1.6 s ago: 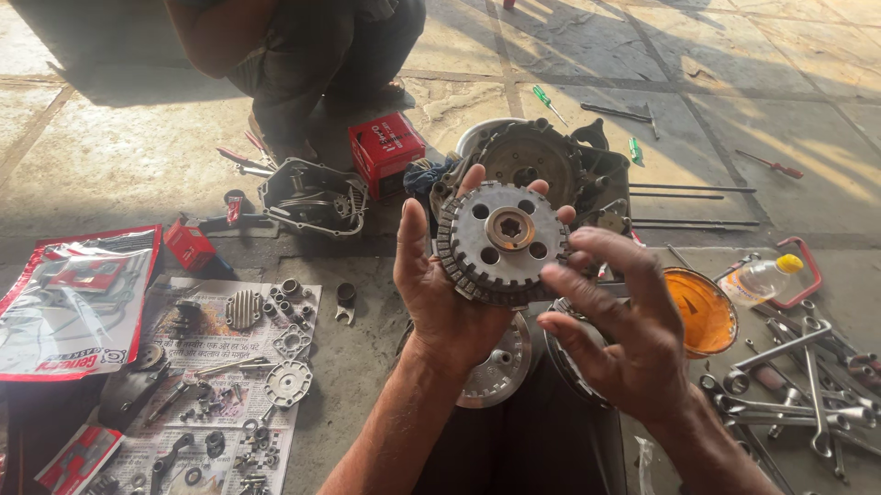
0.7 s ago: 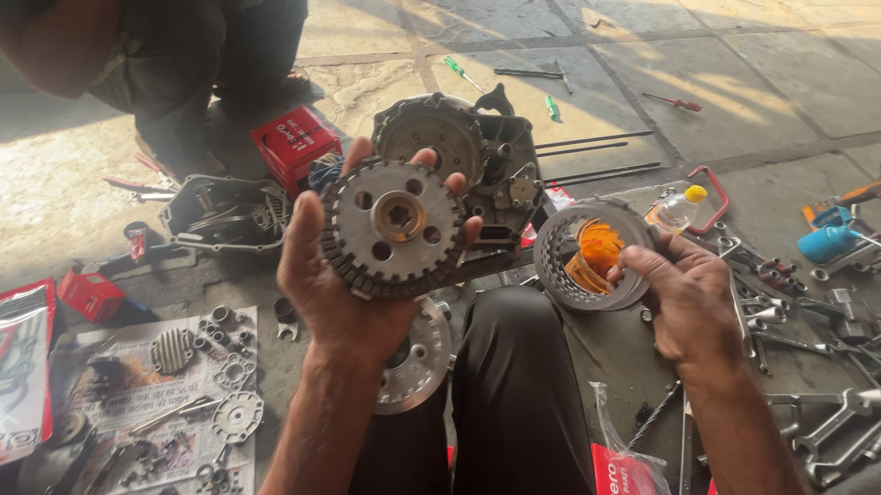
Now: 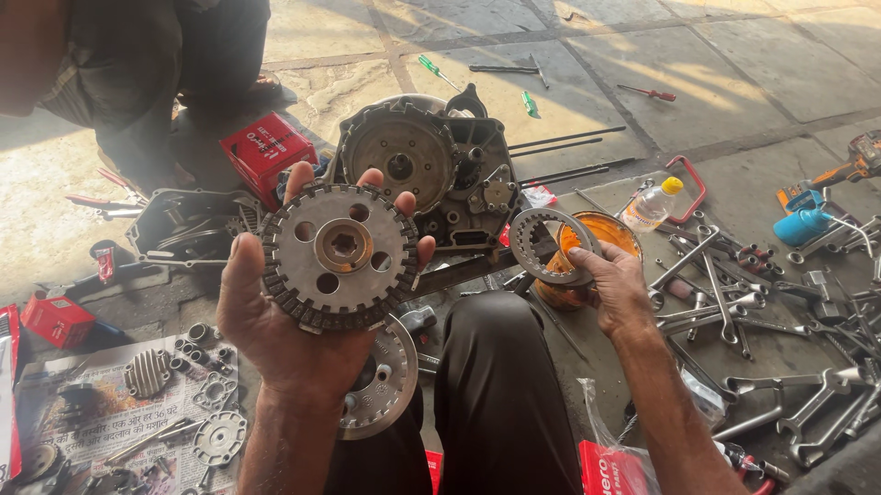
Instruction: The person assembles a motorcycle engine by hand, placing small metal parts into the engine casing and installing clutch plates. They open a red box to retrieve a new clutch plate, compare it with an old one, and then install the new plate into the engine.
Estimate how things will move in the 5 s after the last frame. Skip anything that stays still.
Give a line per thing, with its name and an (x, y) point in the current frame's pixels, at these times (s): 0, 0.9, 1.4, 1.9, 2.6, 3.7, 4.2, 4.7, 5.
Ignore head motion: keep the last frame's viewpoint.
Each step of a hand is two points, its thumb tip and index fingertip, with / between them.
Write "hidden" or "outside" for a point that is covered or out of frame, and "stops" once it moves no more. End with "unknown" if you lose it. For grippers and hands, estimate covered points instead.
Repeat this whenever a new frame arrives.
round toothed clutch hub: (340, 253) (344, 253) (352, 253) (345, 254) (337, 253) (364, 252) (373, 251) (373, 255) (353, 253)
stack of clutch plates: (555, 246) (550, 244) (650, 182) (647, 202) (522, 331) (490, 345) stops
smooth steel clutch plate: hidden hidden hidden hidden (528, 323) (354, 260) (370, 252) (368, 258) (350, 260)
left hand: (234, 235)/(303, 160) (246, 238)/(310, 164) (259, 239)/(321, 168) (248, 240)/(312, 167) (238, 239)/(302, 166) (269, 231)/(335, 169) (273, 230)/(347, 171) (271, 234)/(348, 172) (229, 234)/(331, 175)
right hand: (575, 249)/(574, 241) (584, 238)/(574, 238) (668, 200)/(665, 197) (669, 210)/(663, 205) (553, 288)/(548, 278) (383, 351)/(379, 231) (390, 352)/(408, 155) (394, 358)/(417, 150) (449, 296)/(472, 160)

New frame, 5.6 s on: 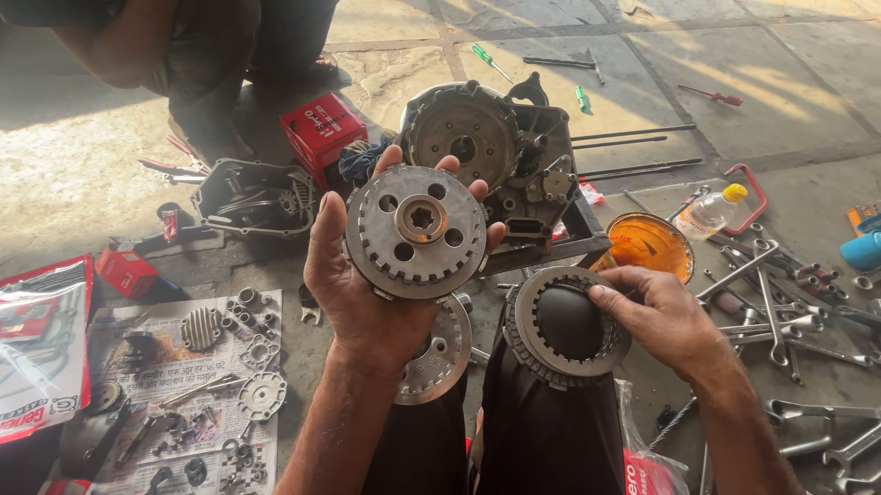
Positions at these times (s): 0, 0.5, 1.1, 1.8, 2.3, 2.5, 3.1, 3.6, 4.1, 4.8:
stack of clutch plates: (564, 327) (633, 268) (564, 307) (556, 322) (543, 346) (543, 346) (658, 262) (558, 316) (553, 328) (553, 328)
segmented clutch friction plate: (564, 327) (632, 268) (564, 307) (415, 227) (426, 238) (418, 244) (415, 238) (417, 235) (418, 236) hidden
smooth steel clutch plate: hidden hidden hidden hidden hidden hidden (655, 264) (560, 314) (607, 294) (423, 220)
left hand: (319, 198)/(399, 147) (329, 200)/(400, 146) (333, 199)/(400, 143) (308, 192)/(398, 149) (361, 212)/(419, 152) (348, 212)/(408, 153) (344, 206)/(400, 152) (342, 199)/(404, 147) (337, 195)/(404, 148) (355, 214)/(413, 153)
right hand: (595, 291)/(593, 278) (670, 275)/(675, 259) (569, 371)/(569, 343) (459, 299)/(442, 275) (422, 327)/(429, 158) (470, 298)/(499, 163) (702, 284)/(693, 274) (602, 302)/(581, 303) (652, 260)/(645, 251) (438, 313)/(476, 127)

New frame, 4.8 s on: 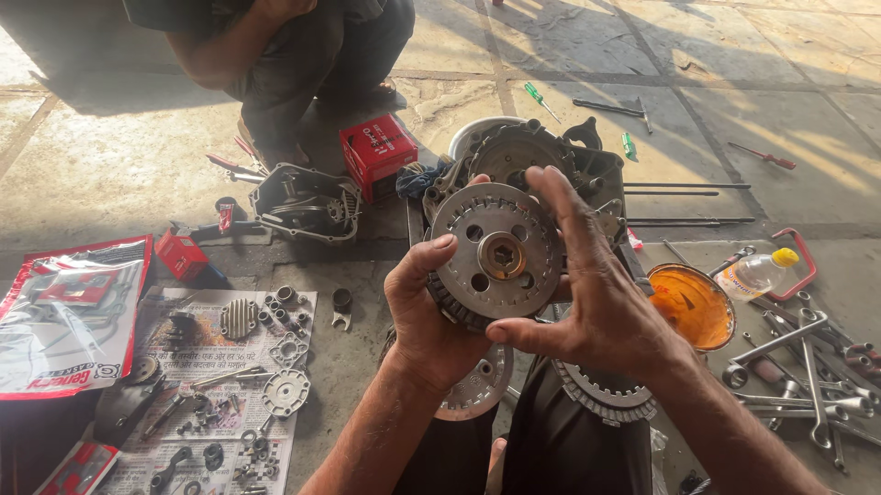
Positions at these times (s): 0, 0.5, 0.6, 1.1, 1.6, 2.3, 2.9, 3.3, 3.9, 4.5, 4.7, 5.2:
round toothed clutch hub: (496, 257) (495, 258) (493, 255) (486, 259) (483, 263) (487, 260) (494, 262) (481, 260) (496, 273) (494, 280) (491, 281) (494, 273)
stack of clutch plates: (606, 374) (606, 374) (606, 374) (606, 374) (606, 374) (604, 363) (604, 373) (605, 383) (605, 383) (614, 363) (668, 308) (490, 281)
smooth steel clutch plate: (496, 252) (493, 260) (491, 258) (484, 263) (481, 266) (484, 263) hidden hidden hidden hidden hidden hidden
segmented clutch friction plate: hidden hidden hidden hidden (600, 365) (600, 365) (495, 264) (481, 260) (497, 276) (492, 284) (490, 284) hidden
smooth steel clutch plate: hidden hidden hidden hidden hidden hidden hidden hidden hidden (613, 364) (587, 343) (498, 277)
segmented clutch friction plate: hidden hidden hidden hidden hidden hidden hidden hidden hidden hidden (668, 308) (491, 280)
left hand: (439, 239)/(491, 190) (425, 227)/(483, 188) (424, 226)/(482, 187) (436, 244)/(480, 187) (428, 237)/(476, 187) (435, 237)/(479, 184) (401, 215)/(484, 186) (401, 217)/(477, 184) (437, 243)/(491, 210) (412, 223)/(480, 209) (409, 217)/(479, 204) (395, 217)/(485, 199)
right hand: (496, 341)/(558, 174) (484, 344)/(569, 176) (486, 344)/(565, 180) (496, 340)/(539, 198) (636, 313)/(638, 288) (616, 446)/(620, 421) (538, 345)/(549, 316) (519, 345)/(534, 281) (503, 339)/(522, 214) (625, 413)/(635, 396) (707, 315)/(710, 307) (512, 348)/(522, 324)

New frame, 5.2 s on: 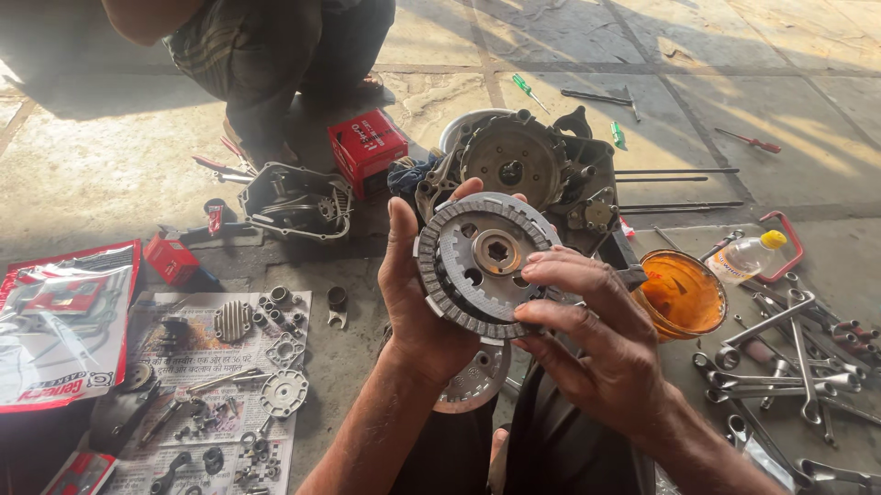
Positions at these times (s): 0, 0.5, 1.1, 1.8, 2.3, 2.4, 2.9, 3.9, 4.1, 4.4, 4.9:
segmented clutch friction plate: (489, 265) (660, 233) (560, 307) (572, 307) (564, 310) (565, 313) (571, 309) (513, 269) (494, 256) (481, 260) (477, 252)
left hand: (386, 205)/(478, 183) (409, 227)/(471, 166) (427, 238)/(470, 159) (431, 245)/(479, 163) (443, 255)/(480, 166) (439, 247)/(479, 165) (449, 252)/(482, 168) (411, 211)/(476, 177) (399, 210)/(480, 177) (412, 214)/(499, 194) (399, 218)/(452, 164)
right hand: (512, 334)/(523, 308) (704, 191)/(681, 187) (555, 253)/(557, 262) (565, 252)/(568, 263) (564, 256)/(558, 267) (564, 259)/(558, 267) (571, 254)/(570, 254) (627, 260)/(625, 229) (486, 358)/(473, 291) (463, 351)/(452, 234) (569, 292)/(588, 237)

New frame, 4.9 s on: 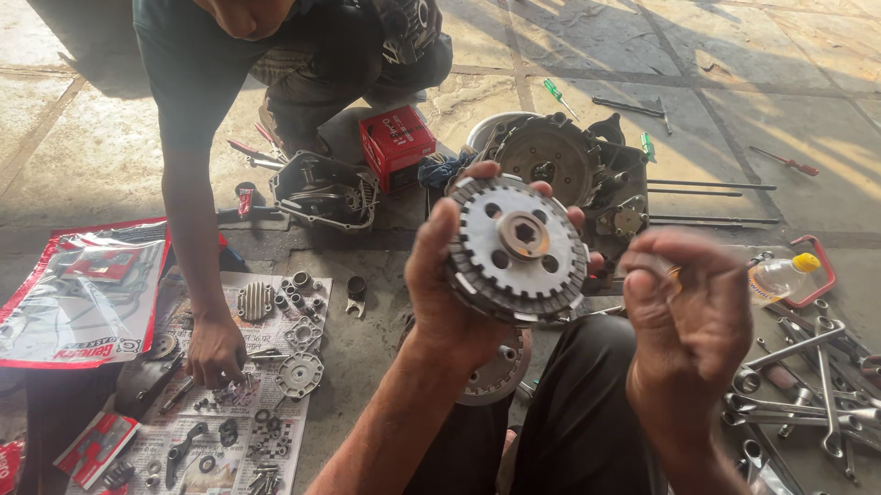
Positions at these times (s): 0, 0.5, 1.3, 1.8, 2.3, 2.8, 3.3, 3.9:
round toothed clutch hub: (516, 247) (408, 263) (553, 309) (675, 321) (797, 369) (845, 356) (867, 258) (757, 253)
segmented clutch friction plate: (515, 249) (407, 266) hidden hidden hidden hidden hidden hidden
silver clutch pressure plate: (491, 360) (500, 337) (616, 309) (778, 330) outside outside outside (832, 246)
engine casing with clutch basket: (564, 188) (564, 188) (564, 188) (564, 188) (564, 188) (564, 188) (576, 227) (628, 274)
metal engine stand: (507, 301) (507, 301) (507, 301) (507, 301) (507, 301) (507, 301) (549, 331) (600, 369)
left hand: (445, 209)/(497, 163) (286, 233)/(386, 182) (518, 223)/(579, 224) (715, 261)/(709, 239) (879, 323)/(822, 269) outside/(858, 297) outside/(828, 185) (786, 204)/(744, 168)
right hand: (602, 295)/(624, 245) (553, 319)/(543, 310) (612, 377)/(614, 289) (755, 383)/(754, 272) (822, 415)/(836, 313) outside (705, 282)/(652, 287) (680, 337)/(654, 352)

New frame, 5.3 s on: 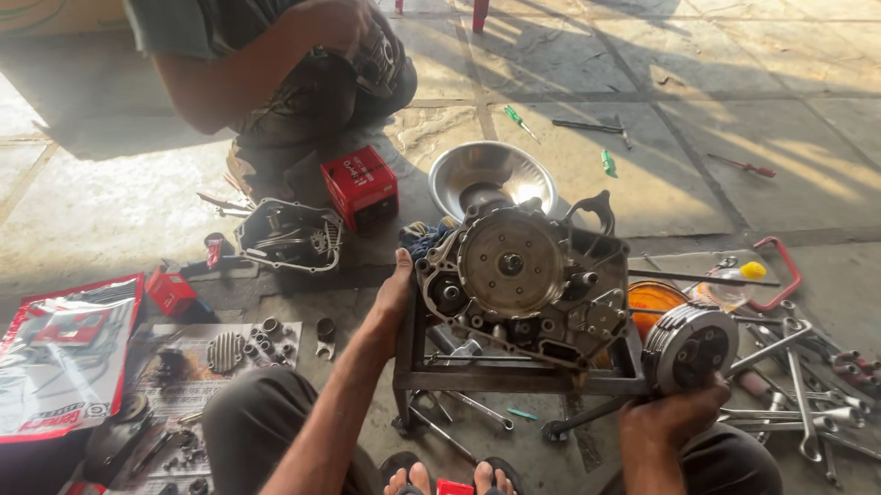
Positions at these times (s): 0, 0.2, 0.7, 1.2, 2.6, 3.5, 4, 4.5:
round toothed clutch hub: (691, 349) (677, 317) (675, 290) (537, 238) (498, 235) (491, 231) (495, 230) (499, 230)
silver clutch pressure plate: (674, 344) (661, 313) (660, 286) hidden hidden hidden hidden hidden
engine casing with clutch basket: (526, 285) (517, 271) (506, 262) stops
metal engine stand: (520, 380) (517, 363) (511, 343) stops
left hand: (400, 249)/(434, 276) (396, 248)/(429, 278) (383, 216)/(377, 210) (513, 211)/(517, 204) (481, 239)/(470, 220) (481, 224)/(472, 214) (478, 223)/(468, 216) (480, 243)/(471, 234)
right hand: (716, 373)/(694, 340) (700, 331)/(680, 309) (709, 294)/(693, 275) (585, 220)/(586, 174) (511, 248)/(525, 231) (503, 248)/(519, 233) (509, 244)/(517, 224) (507, 235)/(510, 219)

